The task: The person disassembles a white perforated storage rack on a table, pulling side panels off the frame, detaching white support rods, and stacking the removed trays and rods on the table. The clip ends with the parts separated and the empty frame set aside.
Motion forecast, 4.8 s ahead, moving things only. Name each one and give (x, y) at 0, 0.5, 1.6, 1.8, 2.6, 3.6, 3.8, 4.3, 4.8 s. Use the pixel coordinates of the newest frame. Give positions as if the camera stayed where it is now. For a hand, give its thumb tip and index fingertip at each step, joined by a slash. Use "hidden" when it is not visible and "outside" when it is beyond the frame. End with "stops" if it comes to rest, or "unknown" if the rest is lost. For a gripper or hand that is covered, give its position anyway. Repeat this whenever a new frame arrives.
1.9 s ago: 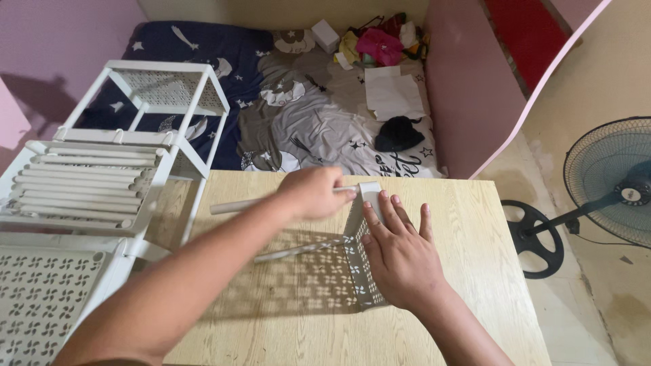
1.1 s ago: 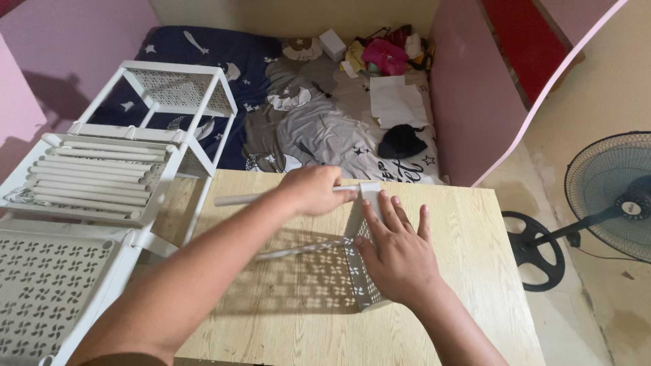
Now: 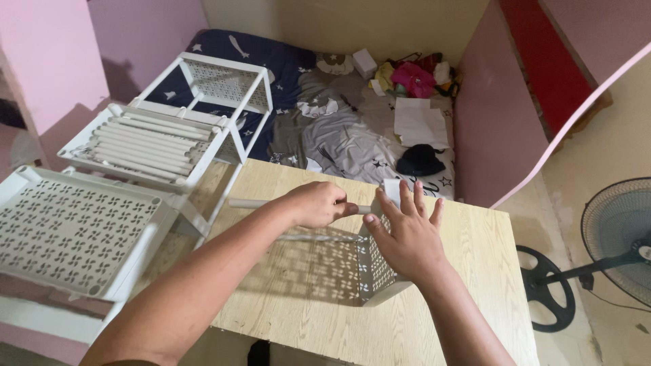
white plastic rod: (300, 206) (283, 214) (166, 142) (170, 138) (171, 134) hidden hidden hidden hidden
white plastic rod: (315, 238) (315, 238) (315, 238) (315, 238) (315, 238) (303, 238) (298, 233) (303, 266) (312, 265)
white perforated tray: (381, 247) (383, 234) (383, 234) (383, 234) (383, 234) (405, 275) (395, 269) (385, 266) (399, 269)
left hand: (358, 211)/(336, 218) (337, 232)/(326, 221) (126, 144)/(136, 138) (133, 137)/(142, 132) (160, 131)/(161, 120) (306, 243)/(299, 248) (299, 235)/(295, 239) (302, 266)/(301, 274) (311, 259)/(306, 275)
right hand: (367, 219)/(379, 191) (347, 227)/(347, 218) (209, 155)/(212, 148) (210, 148)/(210, 142) (297, 150)/(310, 133) (458, 279)/(469, 249) (435, 299)/(467, 283) (410, 293)/(432, 278) (418, 247)/(423, 271)

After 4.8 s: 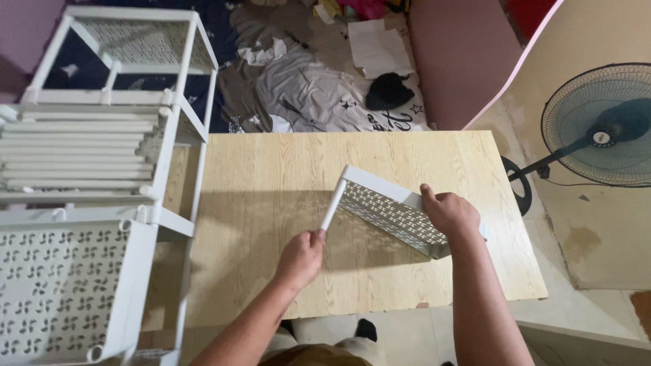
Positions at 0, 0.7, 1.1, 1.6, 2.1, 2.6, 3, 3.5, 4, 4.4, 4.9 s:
white plastic rod: (319, 234) (311, 219) (309, 215) (309, 229) (306, 221) (304, 227) (306, 226) (303, 223) (305, 227) (309, 225) (308, 221)
left hand: (321, 230)/(319, 247) (312, 218)/(304, 229) (312, 209)/(309, 232) (316, 227)/(306, 237) (308, 218)/(308, 236) (309, 211)/(306, 235) (317, 224)/(308, 239) (308, 215)/(306, 233) (311, 205)/(308, 232) (319, 213)/(312, 234) (315, 212)/(311, 229)
right hand: (424, 190)/(430, 211) (412, 201)/(423, 191) (410, 202)/(424, 212) (407, 206)/(423, 218) (405, 204)/(421, 215) (406, 204)/(421, 218) (404, 208)/(421, 217) (405, 204)/(421, 218) stops

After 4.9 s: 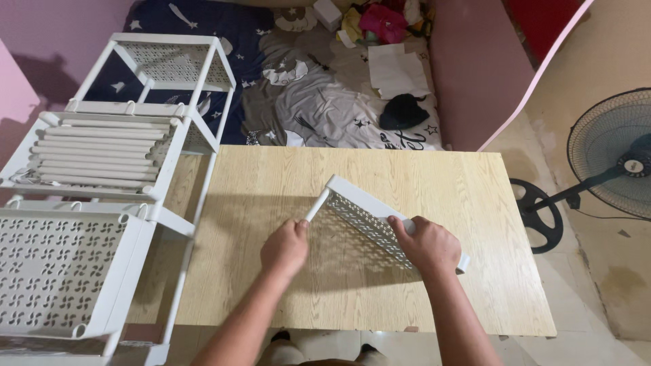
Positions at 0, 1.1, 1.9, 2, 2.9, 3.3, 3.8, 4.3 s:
white plastic rod: (299, 230) (300, 240) (298, 248) (299, 252) (299, 249) (302, 231) (300, 246) (302, 239)
left hand: (305, 222)/(302, 239) (312, 216)/(311, 240) (306, 218)/(303, 242) (306, 221)/(304, 248) (315, 233)/(308, 243) (314, 224)/(307, 233) (310, 226)/(312, 241) (309, 218)/(315, 241)
right hand: (393, 217)/(413, 233) (386, 225)/(413, 221) (383, 226)/(415, 228) (382, 228)/(415, 229) (383, 228)/(414, 229) (382, 224)/(416, 228) (384, 225)/(415, 225) (395, 213)/(415, 199)

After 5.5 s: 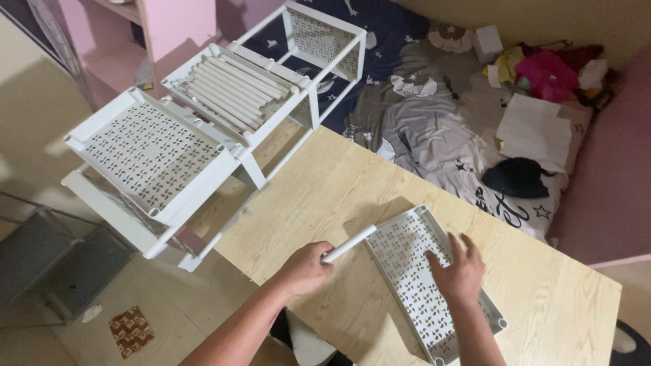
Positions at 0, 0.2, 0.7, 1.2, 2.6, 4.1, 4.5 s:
white plastic rod: (328, 258) (334, 240) (275, 169) (233, 118) hidden hidden hidden
white perforated tray: (432, 280) (432, 272) (432, 272) (432, 272) (432, 272) (392, 271) (385, 267)
left hand: (332, 264)/(332, 257) (335, 246)/(341, 236) (261, 175)/(270, 167) (198, 108)/(207, 101) (284, 131)/(290, 119) (364, 288)/(359, 244) (347, 275)/(354, 252)
right hand: (429, 253)/(448, 235) (390, 241)/(400, 216) (340, 182)/(342, 179) (278, 142)/(289, 142) (385, 253)/(409, 243) (378, 340)/(381, 324) (396, 333)/(417, 313)

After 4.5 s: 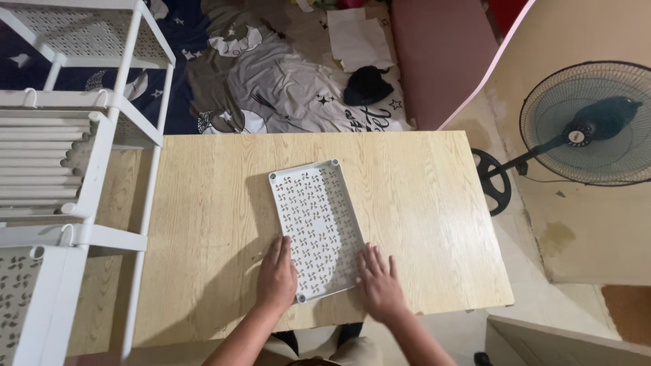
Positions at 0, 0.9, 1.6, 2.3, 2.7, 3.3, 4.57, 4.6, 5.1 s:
white perforated tray: (317, 230) (414, 191) (447, 177) (444, 169) stops
white perforated tray: (22, 305) (22, 305) (22, 305) (22, 305) (22, 305) outside outside (1, 298) (229, 247)
left hand: (291, 260)/(284, 237) (400, 226)/(385, 200) (436, 209)/(421, 185) (381, 206)/(357, 174) (170, 229)/(99, 203) outside outside outside (131, 270)/(110, 249)
right hand: (357, 274)/(363, 248) (448, 242)/(453, 219) (477, 227)/(485, 206) (423, 221)/(433, 190) (286, 250)/(283, 208) (95, 295)/(112, 257) (130, 270)/(131, 247) (136, 267)/(135, 245) (332, 239)/(324, 220)

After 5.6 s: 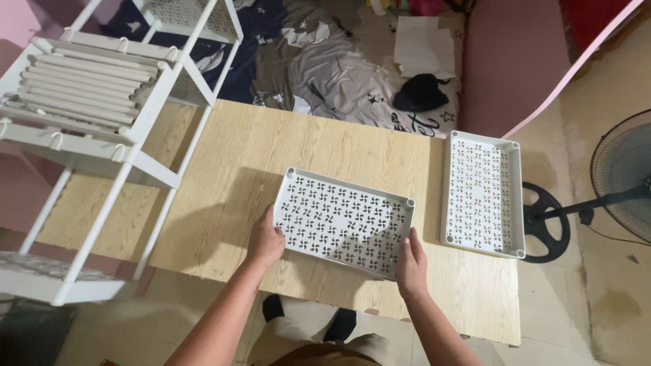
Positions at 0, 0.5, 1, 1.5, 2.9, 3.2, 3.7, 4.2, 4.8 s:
white perforated tray: (482, 194) (482, 194) (482, 194) (482, 194) (468, 225) (468, 199) (358, 208) (343, 222) (345, 224)
white perforated tray: (342, 223) (343, 224) (344, 224) (345, 225) (340, 236) (340, 236) (340, 236) hidden hidden
left hand: (277, 226)/(275, 203) (277, 229)/(272, 202) (277, 230)/(271, 203) (281, 231)/(274, 204) (430, 193)/(427, 172) (423, 176)/(421, 145) (306, 207)/(290, 176) (287, 221)/(280, 191) (287, 225)/(281, 192)
right hand: (406, 240)/(410, 229) (392, 252)/(416, 234) (384, 251)/(406, 229) (385, 252)/(408, 227) (514, 284)/(511, 279) (522, 263)/(517, 254) (417, 246)/(428, 237) (389, 267)/(418, 250) (390, 267)/(421, 256)

